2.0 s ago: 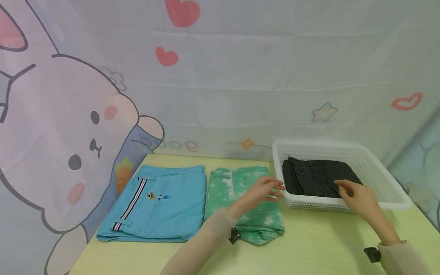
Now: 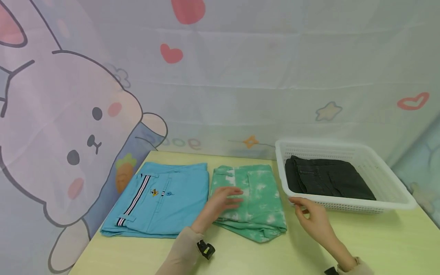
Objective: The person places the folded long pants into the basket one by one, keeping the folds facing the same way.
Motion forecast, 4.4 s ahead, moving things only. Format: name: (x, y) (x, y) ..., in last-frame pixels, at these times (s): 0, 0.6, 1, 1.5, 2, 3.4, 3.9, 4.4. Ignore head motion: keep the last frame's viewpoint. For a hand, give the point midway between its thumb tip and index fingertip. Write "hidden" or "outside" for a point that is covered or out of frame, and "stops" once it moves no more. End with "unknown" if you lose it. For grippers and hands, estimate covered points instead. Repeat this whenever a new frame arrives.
green tie-dye folded pants: (247, 201) (247, 201) (247, 201) (247, 201) (246, 200) (249, 205) (250, 211) (251, 215)
left hand: (236, 185) (224, 183) (215, 181) (208, 181) (208, 183) (213, 191) (213, 196) (213, 199)
right hand: (287, 198) (282, 202) (281, 204) (280, 205) (277, 205) (278, 210) (279, 216) (280, 220)

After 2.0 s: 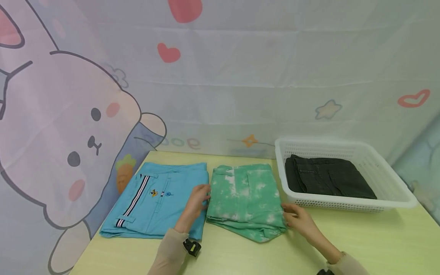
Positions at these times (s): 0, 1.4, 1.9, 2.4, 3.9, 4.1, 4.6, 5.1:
green tie-dye folded pants: (246, 200) (249, 205) (250, 211) (250, 215) (250, 215) (251, 217) stops
left hand: (208, 183) (213, 191) (213, 195) (213, 198) (214, 197) (212, 197) (211, 199) (215, 205)
right hand: (277, 205) (278, 210) (279, 216) (280, 220) (281, 213) stops

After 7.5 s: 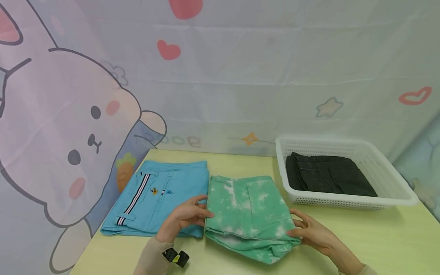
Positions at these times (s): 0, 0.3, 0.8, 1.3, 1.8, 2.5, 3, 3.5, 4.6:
green tie-dye folded pants: (250, 215) (248, 214) (248, 212) (246, 208) (250, 204) (254, 198) (261, 195) (269, 193) (287, 190)
left hand: (210, 199) (208, 198) (207, 197) (206, 195) (207, 192) (211, 190) (217, 190) (222, 190) (242, 185)
right hand: (282, 213) (280, 212) (280, 213) (281, 210) (283, 207) (288, 203) (294, 202) (301, 202) (318, 198)

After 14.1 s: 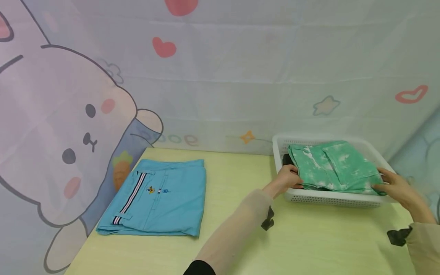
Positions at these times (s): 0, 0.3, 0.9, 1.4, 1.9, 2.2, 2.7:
left hand: (295, 174) (294, 172) (302, 168) (311, 177) (311, 184) (311, 185) unknown
right hand: (362, 171) (361, 171) (358, 165) (346, 168) (339, 175) (336, 177) (335, 179)

